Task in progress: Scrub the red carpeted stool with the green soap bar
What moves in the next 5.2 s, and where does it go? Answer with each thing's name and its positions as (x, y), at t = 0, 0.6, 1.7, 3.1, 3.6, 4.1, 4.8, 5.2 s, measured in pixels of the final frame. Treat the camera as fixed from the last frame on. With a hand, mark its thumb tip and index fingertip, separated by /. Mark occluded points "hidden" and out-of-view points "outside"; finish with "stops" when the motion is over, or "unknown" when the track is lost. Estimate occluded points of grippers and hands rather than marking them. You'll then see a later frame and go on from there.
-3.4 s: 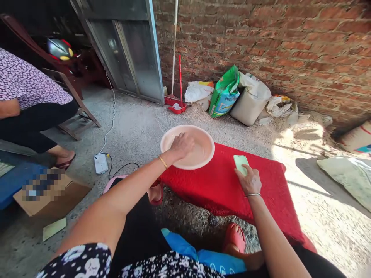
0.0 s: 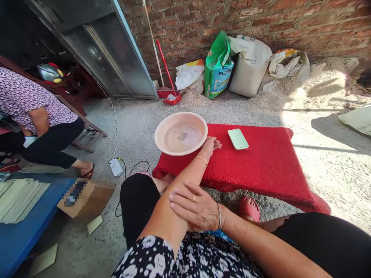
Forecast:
pale green soap bar: (238, 139) (238, 139) (254, 140) hidden hidden (259, 139) (286, 137) (257, 144)
right hand: (181, 225)/(172, 204) (214, 166)/(210, 157) (245, 143)/(252, 139) unknown

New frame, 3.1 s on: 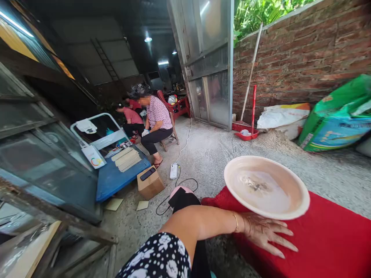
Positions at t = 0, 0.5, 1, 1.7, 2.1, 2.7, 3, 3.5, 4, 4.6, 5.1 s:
pale green soap bar: hidden hidden outside outside outside (330, 250) hidden outside outside outside (336, 202)
left hand: (275, 253)/(290, 257) (280, 255)/(296, 249) (279, 247)/(294, 242) (280, 245)/(296, 244) (280, 251)/(294, 244) (278, 246)/(295, 243) (279, 245)/(295, 243) (278, 243)/(294, 241) (280, 243)/(296, 243) (281, 249)/(295, 245) (279, 248)/(294, 244)

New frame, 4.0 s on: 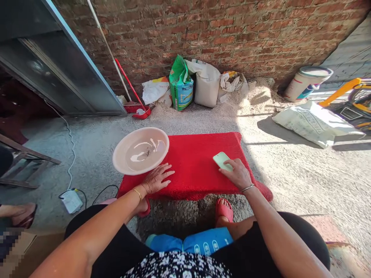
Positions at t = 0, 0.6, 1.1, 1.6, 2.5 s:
pale green soap bar: (223, 161) (214, 148) (182, 138) (217, 141) (246, 158)
right hand: (223, 169)/(226, 164) (210, 154)/(215, 150) (183, 144)/(185, 139) (213, 147)/(219, 144) (242, 164)/(247, 161)

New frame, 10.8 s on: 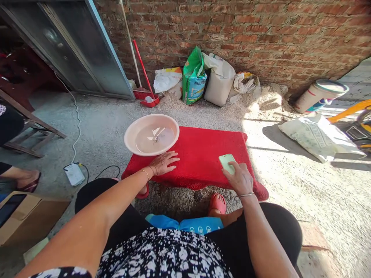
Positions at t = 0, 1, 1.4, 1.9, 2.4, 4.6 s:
pale green soap bar: (228, 163) (242, 168) (237, 169) (242, 167) (233, 166) (168, 177)
left hand: (175, 166)/(179, 160) (175, 166)/(178, 160) (174, 167)/(179, 160) (174, 165)/(179, 161) (158, 176)/(163, 172) (155, 172)/(154, 172)
right hand: (224, 170)/(229, 165) (238, 174)/(243, 169) (236, 175)/(241, 169) (237, 170)/(243, 168) (218, 169)/(227, 165) (169, 184)/(172, 176)

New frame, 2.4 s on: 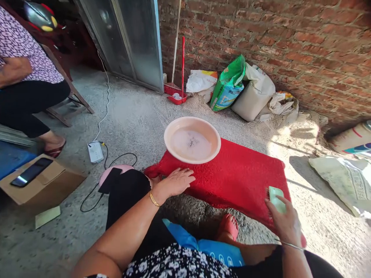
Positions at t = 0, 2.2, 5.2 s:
pale green soap bar: (277, 199) (198, 188) (206, 180)
left hand: (189, 184)/(194, 181) (187, 178)/(184, 178) (190, 174)/(191, 175)
right hand: (258, 197)/(266, 194) (200, 196)/(202, 188) (202, 187)/(206, 181)

